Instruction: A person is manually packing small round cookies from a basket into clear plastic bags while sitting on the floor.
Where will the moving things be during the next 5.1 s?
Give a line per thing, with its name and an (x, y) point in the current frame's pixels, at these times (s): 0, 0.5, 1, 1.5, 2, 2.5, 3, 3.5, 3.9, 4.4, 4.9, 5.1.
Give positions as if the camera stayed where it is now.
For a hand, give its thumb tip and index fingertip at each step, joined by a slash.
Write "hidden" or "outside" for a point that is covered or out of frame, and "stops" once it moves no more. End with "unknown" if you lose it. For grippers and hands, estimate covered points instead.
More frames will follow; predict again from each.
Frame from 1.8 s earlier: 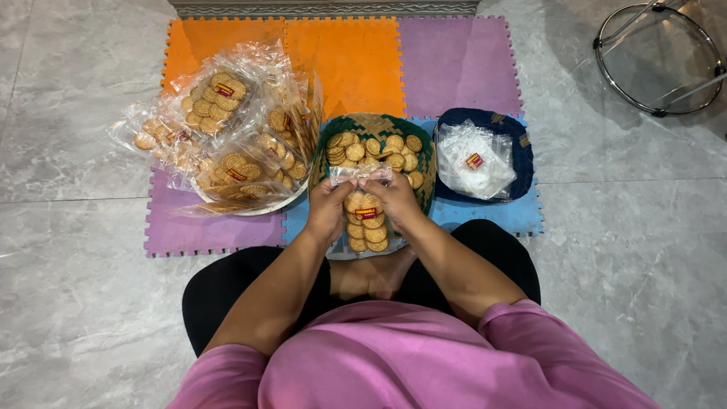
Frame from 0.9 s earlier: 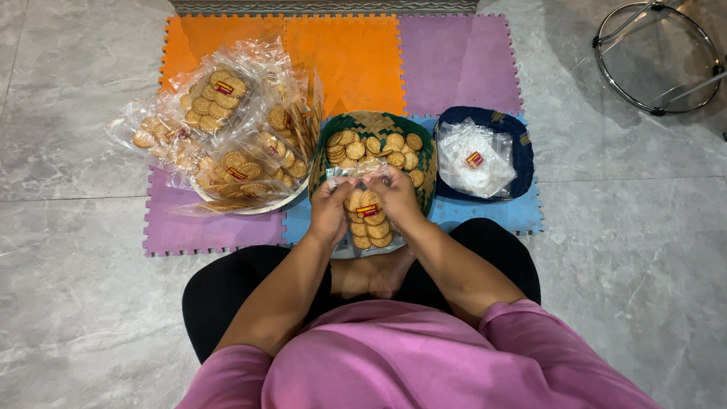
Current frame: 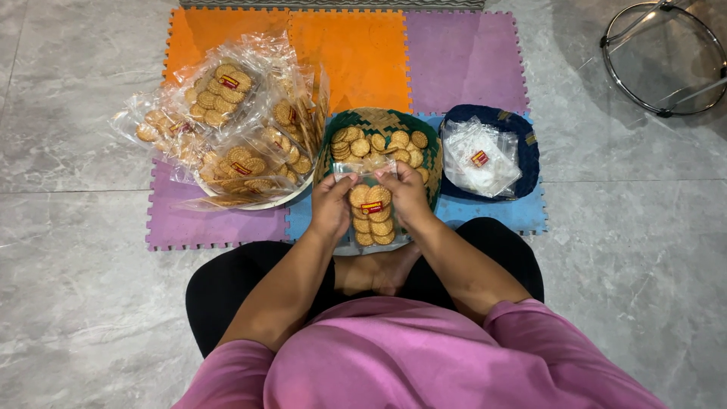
clear plastic bag full of cookies: (371, 209) (372, 216) (367, 213) (365, 217) (361, 228) (361, 223) (353, 222) (321, 181) (226, 118) (256, 166) (255, 160) (255, 160)
left hand: (354, 175)/(351, 177) (367, 183)/(364, 183) (346, 177)/(341, 185) (348, 191)/(341, 197) (357, 205)/(356, 204) (349, 197)/(345, 202) (344, 188)/(343, 197) (326, 193)/(314, 165) (245, 140)/(229, 119) (255, 180)/(253, 167) (277, 181)/(278, 161) (318, 223)/(321, 207)
right hand: (373, 171)/(377, 173) (364, 178)/(372, 180) (374, 166)/(377, 179) (364, 183)/(371, 182) (357, 195)/(365, 193) (369, 185)/(380, 190) (366, 183)/(374, 188) (396, 167)/(394, 154) (414, 159)/(412, 152) (464, 139)/(465, 134) (488, 158)/(504, 146) (468, 164)/(500, 132)

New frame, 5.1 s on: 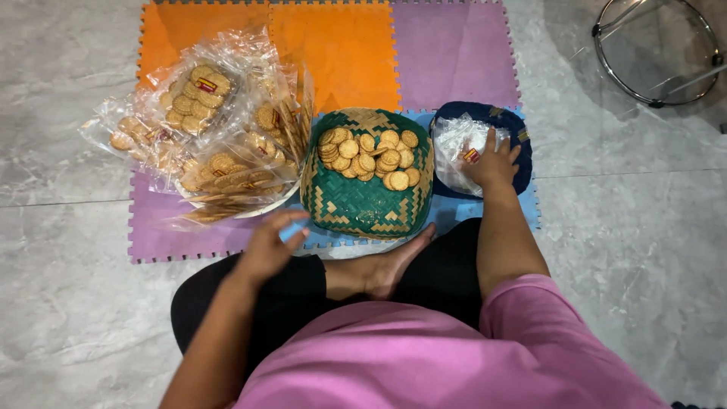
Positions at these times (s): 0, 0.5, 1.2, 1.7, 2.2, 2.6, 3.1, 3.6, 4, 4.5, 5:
clear plastic bag with red and yellow label: (466, 156) (466, 153) (492, 132) (361, 172) (337, 200) (345, 209) (357, 216) (349, 234) (326, 219) stops
left hand: (306, 235)/(309, 217) (363, 240)/(366, 219) (358, 201)/(365, 188) (319, 137)/(370, 127) (326, 167)/(375, 156) (333, 183)/(376, 164) (356, 227)/(372, 178) (342, 200)/(359, 193) (305, 189)/(339, 187) stops
right hand: (460, 164)/(493, 131) (468, 170)/(486, 140) (522, 145)/(527, 141) (397, 193)/(403, 173) (372, 183)/(384, 125) (370, 185)/(370, 159) (373, 202)/(384, 200) (359, 203)/(367, 206) (392, 150)/(397, 142) (400, 174)/(399, 163) (380, 181)/(380, 177)

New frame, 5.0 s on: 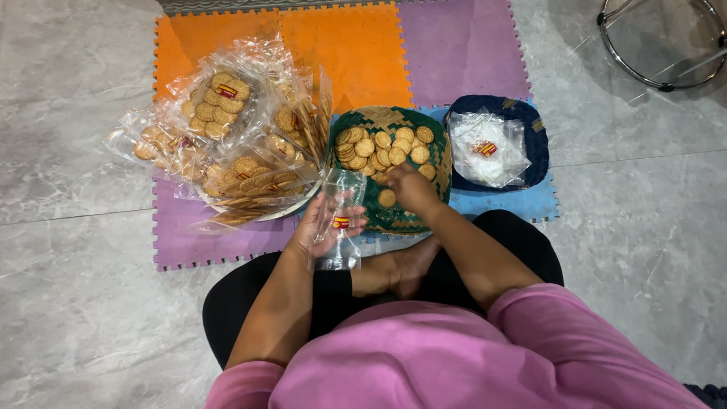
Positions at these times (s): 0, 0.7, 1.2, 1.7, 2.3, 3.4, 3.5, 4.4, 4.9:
clear plastic bag with red and yellow label: (340, 220) (361, 255) (367, 250) (358, 236) (355, 233) (362, 238) stops
small round cookie: hidden (376, 221) (368, 219) (350, 210) (346, 206) (357, 215) (357, 216) (358, 209) (360, 211)
left hand: (319, 191)/(350, 191) (365, 238)/(370, 231) (376, 238)/(376, 219) (362, 218)/(361, 205) (351, 212)/(348, 202) (363, 225)/(366, 208) (364, 227)/(366, 209) (364, 219)/(363, 205) (369, 222)/(370, 204)
right hand: (388, 183)/(388, 179) (383, 217)/(379, 207) (376, 223)/(375, 208) (394, 170)/(393, 167) (395, 208)/(397, 203) (382, 187)/(379, 175) (377, 198)/(373, 189) (385, 181)/(384, 172) (378, 190)/(381, 178)

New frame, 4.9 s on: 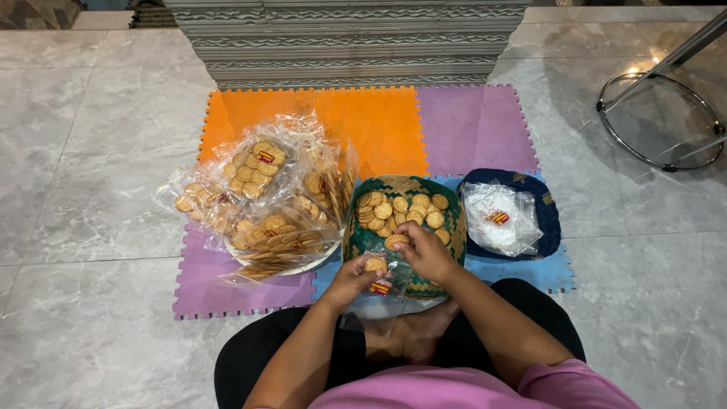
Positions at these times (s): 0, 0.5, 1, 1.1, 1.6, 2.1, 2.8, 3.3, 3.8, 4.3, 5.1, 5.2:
clear plastic bag with red and yellow label: (379, 287) (384, 293) (384, 292) (383, 293) (383, 294) (381, 299) (379, 280) (378, 273) stops
small round cookie: (396, 242) (396, 267) (392, 268) (393, 272) (397, 281) (394, 281) (388, 268) (386, 262) (386, 259) (383, 258) (387, 268) (388, 271)
small round cookie: hidden hidden hidden hidden hidden hidden hidden hidden hidden (436, 183) (397, 223) (397, 226)
left hand: (384, 276)/(385, 259) (386, 282)/(385, 259) (385, 284)/(382, 258) (384, 284)/(383, 262) (392, 277)/(388, 262) (384, 284)/(380, 264) (377, 272)/(376, 254) (376, 265)/(374, 249) (376, 262)/(374, 246) (370, 264)/(367, 255) (379, 274)/(377, 254) (378, 276)/(378, 255)
right hand: (393, 246)/(396, 235) (393, 262)/(394, 254) (393, 269)/(394, 257) (389, 272)/(391, 260) (392, 268)/(395, 267) (392, 276)/(391, 267) (413, 223)/(409, 218) (413, 259)/(422, 237) (414, 262)/(416, 251) (446, 188)/(448, 192) (403, 229)/(403, 211) (404, 231)/(402, 215)

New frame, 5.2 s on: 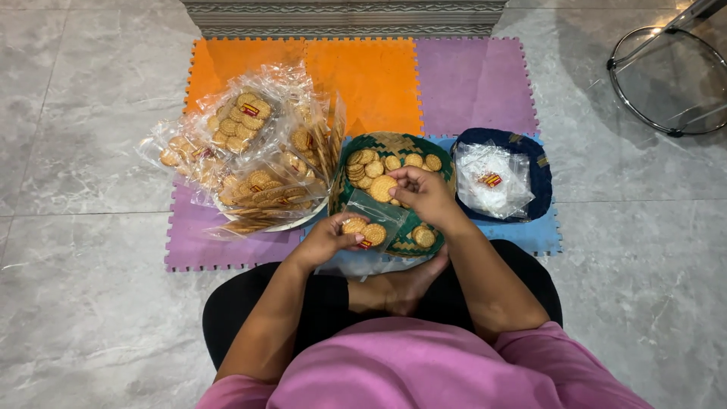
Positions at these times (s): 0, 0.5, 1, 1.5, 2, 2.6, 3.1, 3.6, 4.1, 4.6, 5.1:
clear plastic bag with red and yellow label: (362, 236) (360, 243) (359, 251) (345, 246) (352, 251) (355, 254) (354, 256) (355, 255) (355, 255) (357, 259) (352, 251)
small round cookie: (354, 226) (354, 229) (354, 238) hidden hidden hidden hidden hidden (347, 246) (351, 249) (345, 242)
small round cookie: (374, 234) (374, 237) (375, 248) (355, 239) (364, 246) (367, 252) (367, 253) (367, 252) (366, 252) (369, 257) (364, 247)
small round cookie: (384, 189) (370, 212) (361, 227) (338, 222) (349, 228) (354, 233) (354, 233) (355, 232) (354, 232) (360, 235) (351, 225)
small round cookie: hidden hidden hidden hidden (389, 193) (379, 210) (382, 211) (383, 210) (378, 226) (381, 240) (370, 226)
left hand: (363, 238)/(365, 218) (361, 240)/(364, 219) (363, 238)/(364, 226) (346, 239)/(341, 228) (358, 247)/(354, 233) (364, 253)/(360, 236) (363, 252)/(361, 237) (361, 253)/(361, 236) (361, 252)/(361, 232) (365, 253)/(365, 233) (358, 244)/(357, 224)
right hand: (391, 193)/(390, 177) (379, 210)/(377, 202) (371, 216)/(368, 212) (416, 234)/(420, 234) (394, 192)/(398, 179) (384, 210)/(381, 196) (387, 214)/(384, 200) (385, 212)/(383, 196) (383, 219)/(378, 216) (376, 228)/(375, 223) (373, 221)/(375, 211)

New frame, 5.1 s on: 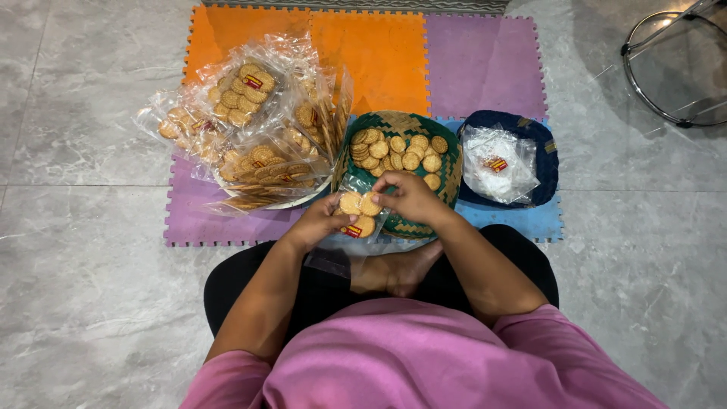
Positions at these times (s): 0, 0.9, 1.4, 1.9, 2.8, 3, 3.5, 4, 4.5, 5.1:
clear plastic bag with red and yellow label: (351, 229) (354, 236) (364, 234) (366, 212) (361, 202) (365, 203) (353, 211) (354, 211) (362, 217) (367, 229)
small round cookie: (344, 220) (345, 233) (351, 235) (354, 219) (350, 212) (355, 213) (343, 220) (345, 220) (349, 224) (352, 230)
small round cookie: (363, 226) (363, 241) (367, 243) (371, 223) (368, 210) (374, 210) (361, 222) (362, 221) (365, 228) (364, 239)
small round cookie: (351, 203) (353, 214) (357, 215) (359, 200) (348, 192) (351, 192) (344, 202) (346, 201) (353, 205) (361, 215)
small round cookie: (370, 204) (372, 222) (376, 222) (376, 203) (366, 188) (369, 187) (361, 200) (363, 200) (371, 208) (376, 222)
small round cookie: hidden hidden hidden hidden hidden hidden (396, 191) (395, 183) (414, 160) (387, 183)
left hand: (358, 223)/(357, 203) (367, 225)/(364, 206) (362, 230)/(368, 215) (363, 211)/(369, 188) (353, 198)/(355, 184) (355, 199)/(359, 188) (351, 208)/(347, 192) (352, 209)/(349, 192) (360, 214)/(361, 195) (369, 227)/(374, 204)
right hand: (374, 200)/(375, 189) (376, 224)/(366, 204) (381, 211)/(377, 212) (381, 175)/(382, 137) (386, 193)/(389, 196) (392, 189)/(391, 189) (396, 194)/(397, 183) (396, 187)/(398, 173) (409, 166)/(418, 146) (392, 183)/(390, 167)

